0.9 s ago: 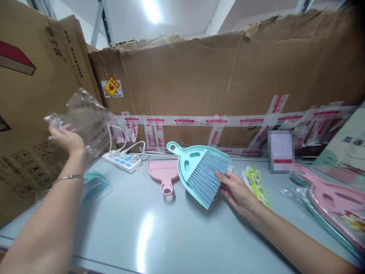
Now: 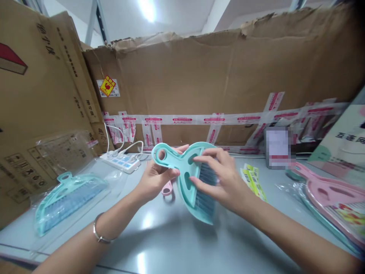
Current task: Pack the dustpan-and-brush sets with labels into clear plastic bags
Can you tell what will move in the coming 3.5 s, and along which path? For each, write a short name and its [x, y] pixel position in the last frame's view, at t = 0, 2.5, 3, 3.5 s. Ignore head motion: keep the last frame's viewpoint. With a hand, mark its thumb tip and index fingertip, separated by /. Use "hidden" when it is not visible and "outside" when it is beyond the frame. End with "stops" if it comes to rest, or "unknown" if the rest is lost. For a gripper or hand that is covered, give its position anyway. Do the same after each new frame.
teal dustpan: [191, 177] [165, 171] stops
teal brush with blue bristles: [195, 179] [217, 173] stops
pink dustpan: [334, 198] [235, 121] [194, 163] [193, 175]
pink brush with white bristles: [339, 202] [238, 124] [197, 166] [198, 175]
clear plastic bag: [331, 204] [243, 124] [202, 157] [76, 132]
left hand: [179, 170]/[183, 155] [218, 127]/[217, 133] [169, 151]/[174, 157] [60, 137]/[58, 136]
right hand: [197, 174]/[197, 163] [262, 130]/[280, 129] [208, 172]/[213, 182] [212, 173]/[210, 168]

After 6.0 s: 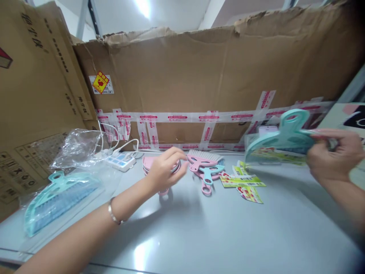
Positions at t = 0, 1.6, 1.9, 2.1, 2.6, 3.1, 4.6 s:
teal dustpan: [282, 143] [221, 164] [218, 161] [208, 174] [179, 158] [192, 172] [136, 142]
teal brush with blue bristles: [282, 147] [225, 166] [222, 164] [211, 176] [183, 161] [195, 175] [197, 158]
clear plastic bag: [277, 148] [75, 143] [81, 152] stops
green and yellow paper label: [278, 155] [230, 164] [229, 164] [219, 179] [253, 181] [248, 182] [248, 182]
left hand: [185, 163]/[187, 164] [82, 154]/[54, 146] [139, 151]/[131, 135] [193, 168]/[192, 148] [169, 152]/[168, 144] [183, 165]/[180, 153] [123, 139]/[114, 136]
right hand: [321, 140]/[318, 138] [231, 165]/[230, 160] [228, 167]/[230, 161] [220, 171]/[218, 168] [247, 170]/[261, 163] [193, 169]/[191, 161] [202, 152]/[192, 150]

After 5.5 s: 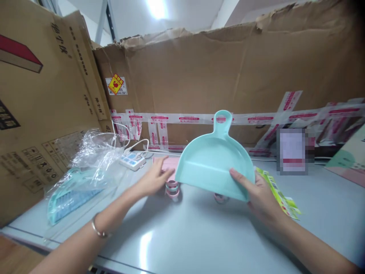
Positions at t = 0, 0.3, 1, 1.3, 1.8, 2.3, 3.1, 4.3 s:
teal dustpan: [217, 162] [221, 164] [192, 194] [187, 187] [193, 189] [191, 193] [196, 192] [203, 196]
teal brush with blue bristles: hidden hidden [216, 161] [211, 160] [266, 125] [192, 190] [195, 193] [203, 194]
left hand: [176, 167]/[172, 154] [180, 200]/[182, 171] [171, 166]/[177, 157] [169, 165]/[173, 159] [177, 166]/[184, 162] [179, 168]/[188, 169] [190, 179]/[195, 170] [193, 177]/[196, 176]
right hand: [228, 170]/[228, 170] [229, 171]/[234, 167] [212, 190]/[206, 186] [222, 171]/[214, 162] [282, 132]/[271, 127] [208, 178]/[203, 181] [207, 175]/[207, 166] [209, 175]/[206, 183]

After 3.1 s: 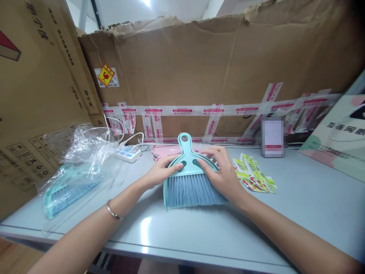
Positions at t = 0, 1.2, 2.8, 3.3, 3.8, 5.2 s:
teal dustpan: [191, 177] [197, 180] [188, 171] [183, 166] [185, 158] [190, 158]
teal brush with blue bristles: [190, 177] [196, 177] [187, 170] [182, 165] [184, 158] [192, 159]
green and yellow paper label: [255, 173] [255, 173] [255, 173] [225, 174] [182, 175] [192, 156]
left hand: [185, 165]/[189, 157] [187, 163]/[190, 163] [178, 155]/[179, 155] [172, 151]/[173, 152] [169, 147]/[174, 151] [167, 149]/[165, 146]
right hand: [200, 160]/[200, 152] [202, 161]/[200, 169] [230, 145]/[228, 145] unknown

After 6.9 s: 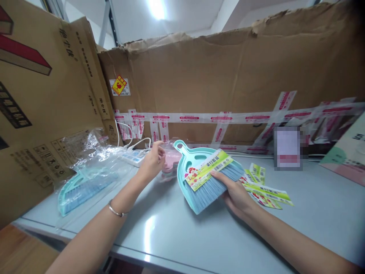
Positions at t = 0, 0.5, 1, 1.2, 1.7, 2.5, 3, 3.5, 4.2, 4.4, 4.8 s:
teal dustpan: [206, 174] [199, 186] [198, 182] [197, 184] [196, 187] [205, 166] [211, 164] [215, 161] stops
teal brush with blue bristles: [208, 175] [201, 187] [201, 185] [199, 186] [198, 188] [206, 168] [212, 166] [216, 163] stops
clear plastic bag: [167, 152] [176, 145] [184, 152] [184, 155] [184, 158] [197, 149] [200, 150] [205, 149] [209, 150] [208, 150] [206, 151]
green and yellow paper label: [208, 170] [200, 181] [197, 181] [194, 186] [192, 190] [209, 170] [213, 167] [219, 164] [218, 164] [222, 165] [216, 167]
left hand: [163, 156]/[166, 144] [167, 157]/[167, 155] [186, 166]/[186, 165] [186, 166]/[187, 164] [191, 169]/[192, 168] [173, 152]/[179, 156] [187, 159]/[193, 168] [189, 166]/[185, 175] [198, 174]/[192, 171] [197, 174]/[185, 180] [181, 159]/[188, 164]
right hand: [209, 170]/[211, 163] [203, 178]/[203, 169] [201, 177]/[202, 171] [199, 183]/[198, 176] [197, 185]/[196, 173] [212, 171]/[213, 162] [214, 170]/[215, 162] [219, 167]/[222, 160] [218, 167]/[220, 161] [219, 167]/[221, 161] [216, 168]/[217, 163]

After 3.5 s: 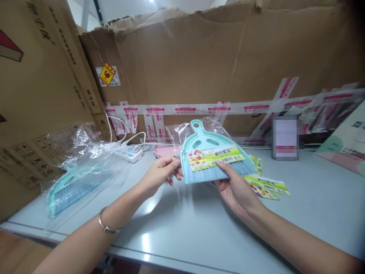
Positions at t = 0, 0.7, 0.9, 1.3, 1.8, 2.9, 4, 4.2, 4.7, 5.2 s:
teal dustpan: [212, 155] [212, 154] [213, 155] [211, 157] [210, 156] [194, 157] [191, 156] [192, 156] [192, 147] [197, 147]
teal brush with blue bristles: [213, 157] [213, 156] [214, 157] [212, 159] [212, 159] [195, 159] [192, 158] [192, 158] [192, 149] [198, 149]
clear plastic bag: [201, 142] [204, 143] [203, 143] [202, 144] [199, 144] [190, 147] [190, 152] [190, 152] [192, 152] [196, 153]
green and yellow paper label: [216, 158] [215, 158] [219, 159] [213, 161] [213, 165] [196, 161] [190, 157] [189, 154] [193, 149] [198, 147]
left hand: [184, 161]/[181, 171] [194, 169]/[187, 166] [193, 169]/[180, 176] [176, 154]/[183, 158] [174, 156]/[176, 159] [182, 162]/[176, 154] [174, 157]/[172, 161] [172, 155]/[171, 161] [186, 165]/[181, 157] [178, 179]/[176, 139]
right hand: [216, 161]/[219, 153] [214, 161]/[217, 155] [216, 161]/[218, 154] [213, 162]/[214, 157] [211, 167]/[213, 157] [209, 161]/[210, 161] [210, 158]/[207, 161] [210, 176]/[208, 162] [208, 158]/[212, 165] [215, 154]/[220, 161]

